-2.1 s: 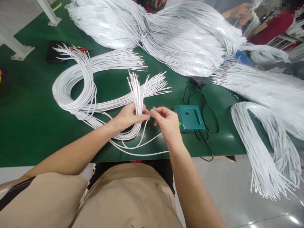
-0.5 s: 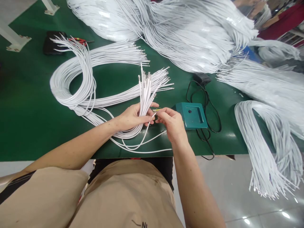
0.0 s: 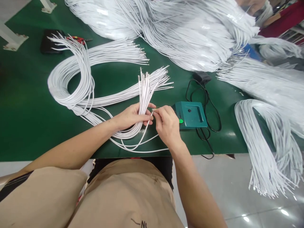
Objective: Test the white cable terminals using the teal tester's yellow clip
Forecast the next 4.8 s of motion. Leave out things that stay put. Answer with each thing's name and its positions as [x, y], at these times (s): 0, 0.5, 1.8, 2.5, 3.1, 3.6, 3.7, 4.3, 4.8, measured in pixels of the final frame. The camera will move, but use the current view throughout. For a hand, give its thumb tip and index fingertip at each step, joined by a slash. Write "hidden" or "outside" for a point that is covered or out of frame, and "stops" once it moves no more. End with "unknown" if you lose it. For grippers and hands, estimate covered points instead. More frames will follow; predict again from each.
left hand: [152, 117]/[155, 107] [153, 116]/[153, 107] [151, 116]/[152, 109] [153, 116]/[144, 111] [152, 118]/[145, 112] [154, 118]/[145, 113] [154, 118]/[145, 114] [152, 117]/[147, 113] [153, 122]/[159, 111]
right hand: [157, 111]/[153, 117] [166, 112]/[162, 111] [145, 128]/[148, 136] [170, 94]/[163, 99] [154, 105]/[155, 107] [160, 101]/[154, 104] [157, 101]/[153, 108] [157, 109]/[155, 108] [157, 114]/[158, 116]

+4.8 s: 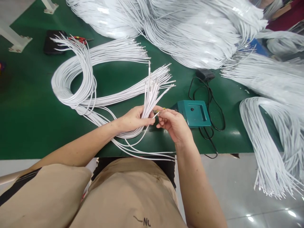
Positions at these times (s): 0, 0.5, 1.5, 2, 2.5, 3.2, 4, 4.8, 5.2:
bundle of white cables: [147, 110] [146, 108] [146, 108] [145, 107] [144, 106] stops
left hand: [155, 121]/[161, 110] [155, 119]/[159, 108] [153, 116]/[154, 107] [153, 117]/[153, 107] [154, 115]/[153, 110] [154, 112]/[150, 109] [154, 113]/[147, 112] [154, 115]/[147, 112] [154, 114]/[151, 109]
right hand: [159, 113]/[160, 115] [159, 112]/[155, 118] [171, 109]/[166, 110] [180, 103]/[181, 95] [141, 138]/[140, 141] [152, 106]/[153, 111] [155, 105]/[152, 106] [159, 101]/[155, 109] [158, 107]/[155, 107]

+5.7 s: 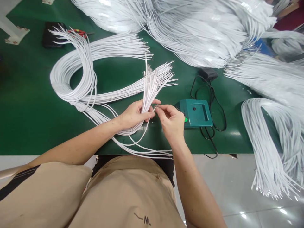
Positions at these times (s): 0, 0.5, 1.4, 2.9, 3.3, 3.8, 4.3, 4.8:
left hand: [155, 115]/[159, 103] [155, 114]/[156, 104] [154, 115]/[155, 106] [156, 110]/[148, 106] [158, 113]/[149, 108] [157, 113]/[151, 110] [156, 115]/[152, 111] [157, 115]/[159, 103]
right hand: [157, 108]/[156, 110] [167, 109]/[164, 107] [182, 103]/[183, 95] [158, 104]/[157, 105] [166, 96]/[161, 102] [161, 102]/[163, 111] [164, 102]/[161, 111] [162, 107]/[159, 109]

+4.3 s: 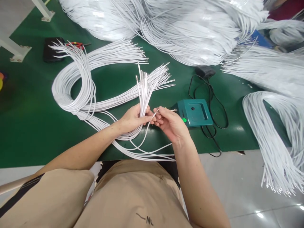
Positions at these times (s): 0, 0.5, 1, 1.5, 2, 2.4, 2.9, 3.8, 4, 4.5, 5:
left hand: [154, 118]/[149, 115] [154, 119]/[156, 106] [154, 119]/[156, 109] [154, 116]/[153, 107] [154, 118]/[153, 109] [153, 117]/[153, 111] [154, 119]/[154, 114] [155, 115]/[146, 115] stops
right hand: [159, 106]/[158, 115] [158, 110]/[156, 112] [158, 116]/[154, 118] [170, 111]/[166, 113] [179, 105]/[181, 96] [143, 139]/[141, 142] [162, 99]/[164, 105] [154, 104]/[153, 108] [155, 106]/[156, 111] [157, 101]/[154, 109] [157, 110]/[156, 111]

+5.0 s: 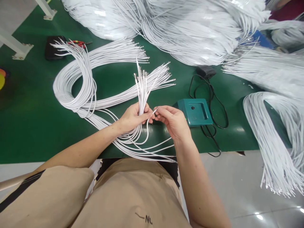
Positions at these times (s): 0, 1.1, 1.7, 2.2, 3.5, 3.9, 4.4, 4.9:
left hand: [155, 114]/[145, 113] [154, 115]/[155, 106] [155, 116]/[154, 107] [153, 114]/[152, 106] [152, 116]/[153, 108] [153, 114]/[151, 103] [154, 113]/[154, 110] [154, 115]/[149, 112]
right hand: [157, 108]/[156, 109] [161, 109]/[159, 108] [169, 110]/[165, 112] [161, 109]/[160, 107] [174, 105]/[174, 98] [155, 119]/[152, 118] [142, 144]/[145, 150] [150, 106]/[154, 110]

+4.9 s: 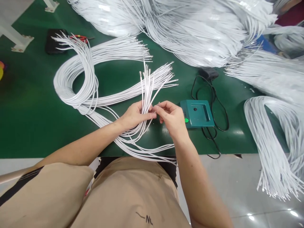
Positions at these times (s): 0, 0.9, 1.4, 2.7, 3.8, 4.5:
left hand: [156, 115]/[151, 111] [156, 114]/[148, 112] [156, 115]/[150, 111] [155, 116]/[155, 106] [155, 115]/[156, 110] [156, 116]/[150, 112]
right hand: [153, 106]/[156, 109] [158, 106]/[162, 112] [161, 102]/[157, 106] [168, 110]/[165, 109] [147, 135]/[150, 141] [150, 109]/[155, 110]

